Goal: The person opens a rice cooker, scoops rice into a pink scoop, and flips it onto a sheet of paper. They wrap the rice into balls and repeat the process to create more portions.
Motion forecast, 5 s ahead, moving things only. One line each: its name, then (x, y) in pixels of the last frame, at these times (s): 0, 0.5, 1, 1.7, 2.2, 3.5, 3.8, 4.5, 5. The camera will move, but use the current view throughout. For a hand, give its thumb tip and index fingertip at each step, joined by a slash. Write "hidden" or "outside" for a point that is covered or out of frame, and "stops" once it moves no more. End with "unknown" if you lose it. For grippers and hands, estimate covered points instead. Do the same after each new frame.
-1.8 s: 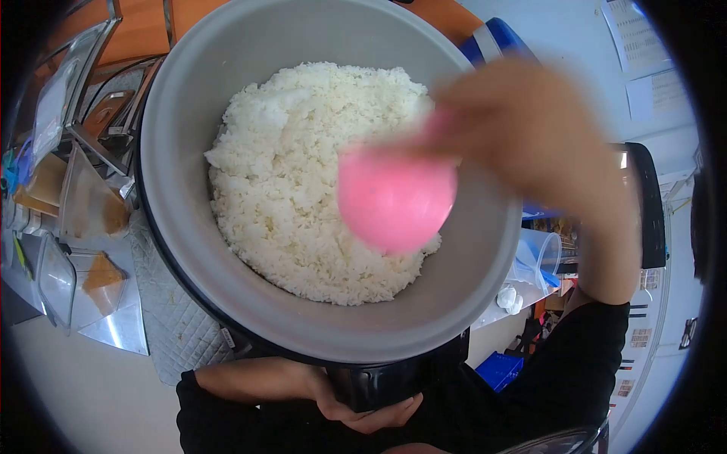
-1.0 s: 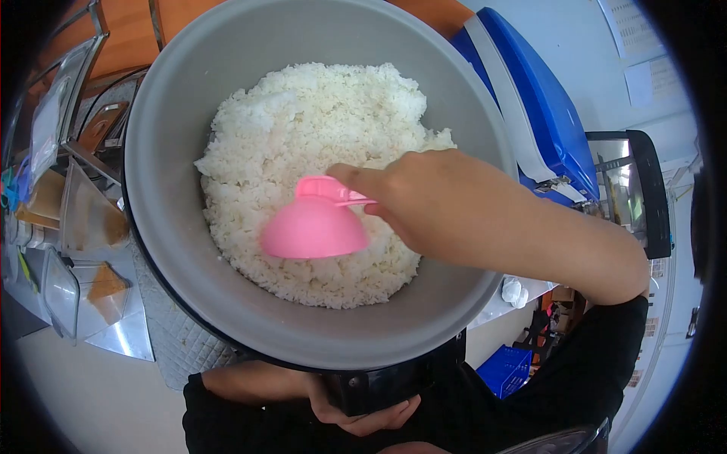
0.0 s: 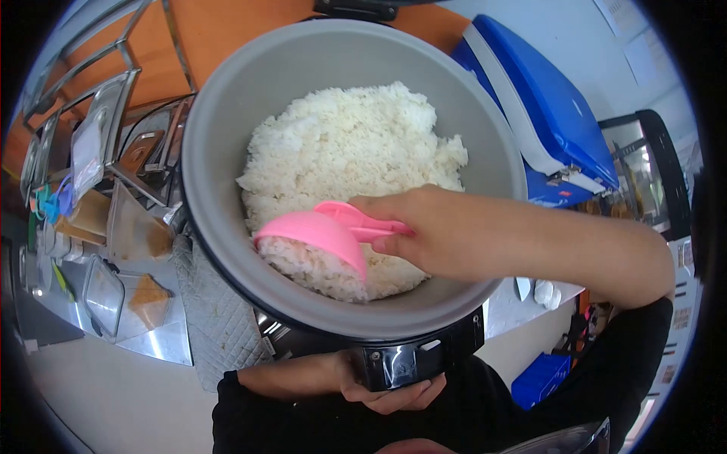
pink plastic scoop: (324, 234) (330, 209) (352, 156) (359, 230) (574, 234) (471, 286) (469, 283) (472, 289) (479, 271)
portion of white rice: (309, 264) (301, 223) (300, 161) (315, 236) (576, 155) hidden hidden hidden (466, 283)
left hand: (423, 364)/(435, 366) (414, 368)/(431, 360) (416, 380)/(427, 371) (406, 374)/(414, 365) (395, 354)/(395, 347) (443, 312)/(456, 299) (462, 291)/(461, 291) (479, 299)/(471, 298) (473, 288)/(467, 290)
right hand: (378, 244)/(355, 216) (357, 228)/(345, 203) (370, 187)/(349, 170) (390, 251)/(363, 220) (587, 254)/(566, 263) (480, 307)/(480, 281) (475, 307)/(474, 278) (483, 305)/(486, 298) (483, 297)/(485, 282)

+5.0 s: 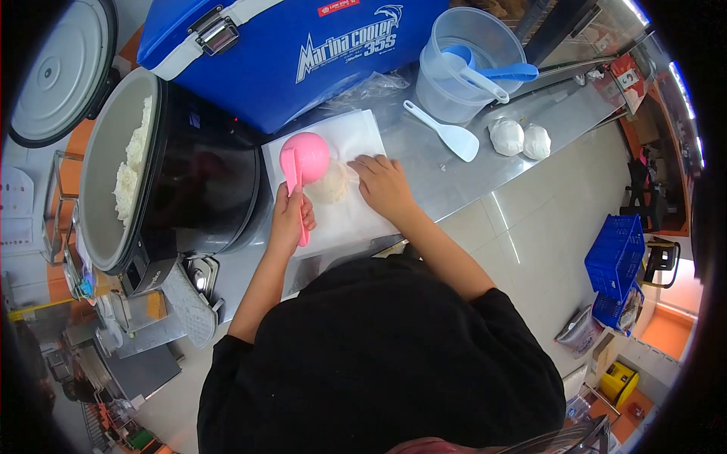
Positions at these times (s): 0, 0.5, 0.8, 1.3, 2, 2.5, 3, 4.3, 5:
pink plastic scoop: (302, 163) (305, 163) (334, 169) (391, 135) (332, 172) (321, 171) (303, 165) (435, 136) (428, 134)
left hand: (298, 186)/(302, 190) (295, 190)/(300, 193) (321, 203)/(320, 198) (384, 223)/(394, 198) (392, 239)/(398, 207) (295, 185)/(296, 167) (293, 169)/(292, 155) (226, 292)/(284, 253) (324, 237)/(320, 226)
right hand: (363, 184)/(355, 165) (373, 159)/(371, 140) (371, 193)/(370, 186) (404, 154)/(411, 137) (364, 173)/(332, 164) (344, 175)/(322, 157) (313, 156)/(296, 139) (441, 153)/(447, 143) (381, 221)/(383, 216)

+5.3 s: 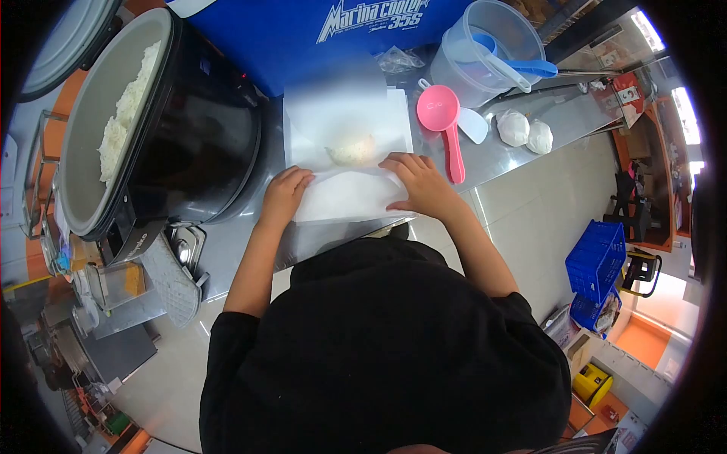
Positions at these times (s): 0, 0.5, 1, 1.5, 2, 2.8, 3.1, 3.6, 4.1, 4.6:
white wrapping paper sheet: (348, 145) (346, 165) (347, 160) (347, 155) (343, 151) (344, 154) (338, 155) (338, 157) (348, 155) (346, 158)
left hand: (313, 182)/(310, 176) (292, 211)/(299, 202) (289, 172)/(294, 179) (311, 129)/(310, 111) (324, 138)/(331, 122) (287, 149)/(284, 130) (286, 157)/(276, 140) (282, 157)/(272, 143) (290, 162)/(266, 137) (289, 155)/(282, 133)
right hand: (392, 187)/(389, 175) (412, 200)/(401, 188) (400, 169)/(401, 160) (361, 202)/(344, 178) (357, 195)/(346, 181) (371, 124)/(346, 108) (368, 127)/(349, 114) (379, 118)/(372, 102) (404, 122)/(395, 107) (375, 120)/(349, 82)

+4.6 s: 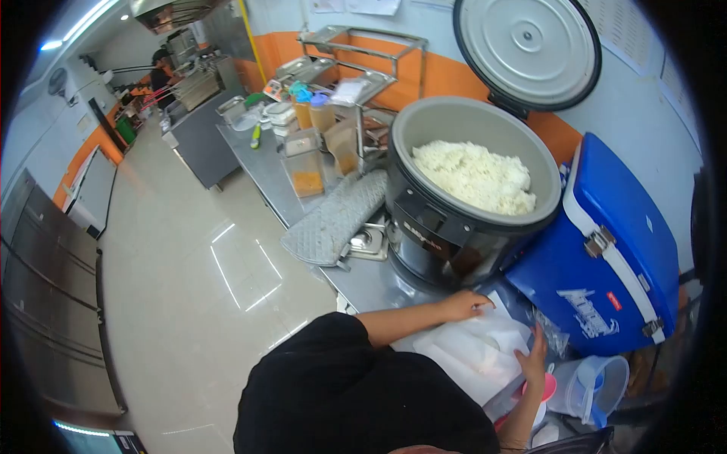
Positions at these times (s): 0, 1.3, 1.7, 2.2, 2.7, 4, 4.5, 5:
white wrapping paper sheet: (479, 350) (485, 357) (483, 357) (484, 354) (483, 356) (490, 359) (500, 368) (496, 365)
portion of white rice: (482, 353) (482, 353) (481, 357) (480, 354) (481, 356) (488, 358) (498, 367) (494, 364)
left hand: (481, 315)/(494, 302) (472, 346)/(481, 349) (463, 351)/(472, 349) (468, 343)/(475, 332) (467, 346)/(470, 345) (476, 354)/(503, 329) (504, 364)/(521, 345) (494, 375)/(515, 341)
right hand: (517, 355)/(538, 326) (495, 377)/(499, 367) (489, 384)/(494, 376) (495, 370)/(506, 360) (490, 375)/(496, 372) (487, 374)/(497, 367) (513, 386)/(523, 382) (507, 384)/(509, 371)

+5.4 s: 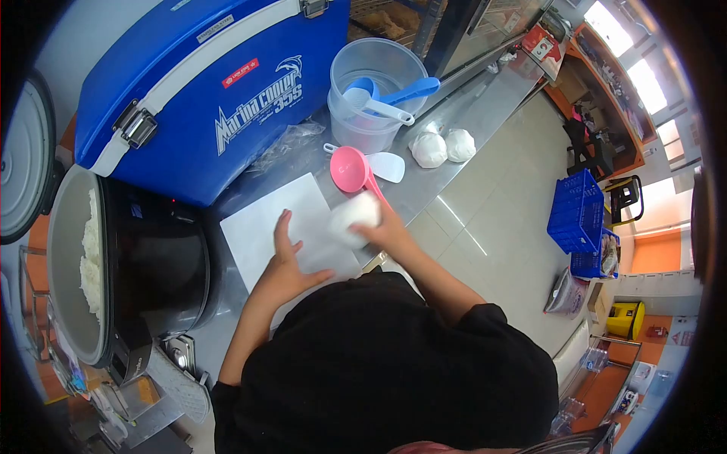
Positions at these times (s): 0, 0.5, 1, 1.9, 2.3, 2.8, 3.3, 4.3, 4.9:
pink plastic scoop: (352, 173) (352, 173) (362, 166) (313, 140) (66, 232) (113, 254) (103, 314) (97, 318) (98, 327)
white wrapping paper sheet: (356, 218) (420, 160) stops
portion of white rice: (356, 218) (420, 160) stops
left hand: (328, 273)/(287, 215) (260, 282)/(240, 250) (285, 278)/(270, 253) (215, 351)/(209, 350) (138, 361)/(127, 370) (141, 373)/(134, 369) (140, 380)/(130, 369) (143, 378)/(135, 371) (139, 379)/(128, 367)
right hand: (352, 226)/(364, 198) (421, 151)/(448, 148) (360, 205)/(360, 197) (312, 173)/(311, 155) (57, 223)/(47, 219) (107, 247)/(108, 237) (96, 297)/(96, 288) (91, 303)/(89, 296) (94, 313)/(94, 305)

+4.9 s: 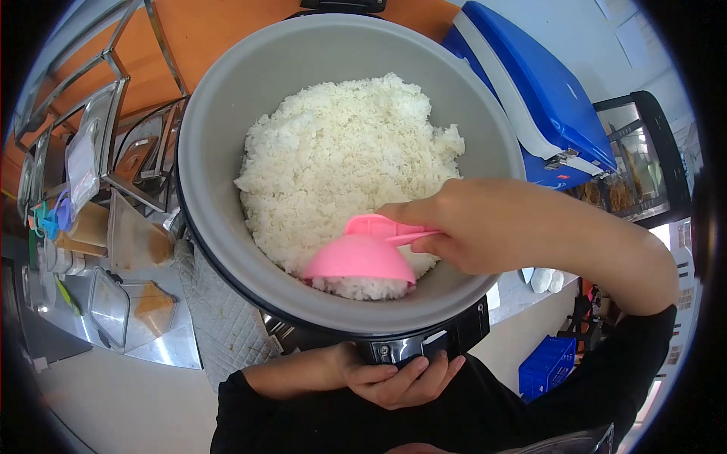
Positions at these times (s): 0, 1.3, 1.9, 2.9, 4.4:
pink plastic scoop: (363, 254) (348, 136) (355, 229) (491, 272) (468, 270)
left hand: (436, 371)/(457, 353) (440, 352)/(457, 357) (447, 347)/(458, 359) (438, 304)/(444, 276) (491, 309)/(491, 289)
right hand: (428, 244)/(385, 219) (372, 158)/(354, 171) (387, 243)/(379, 249) (492, 297)/(502, 273) (485, 281)/(474, 263)

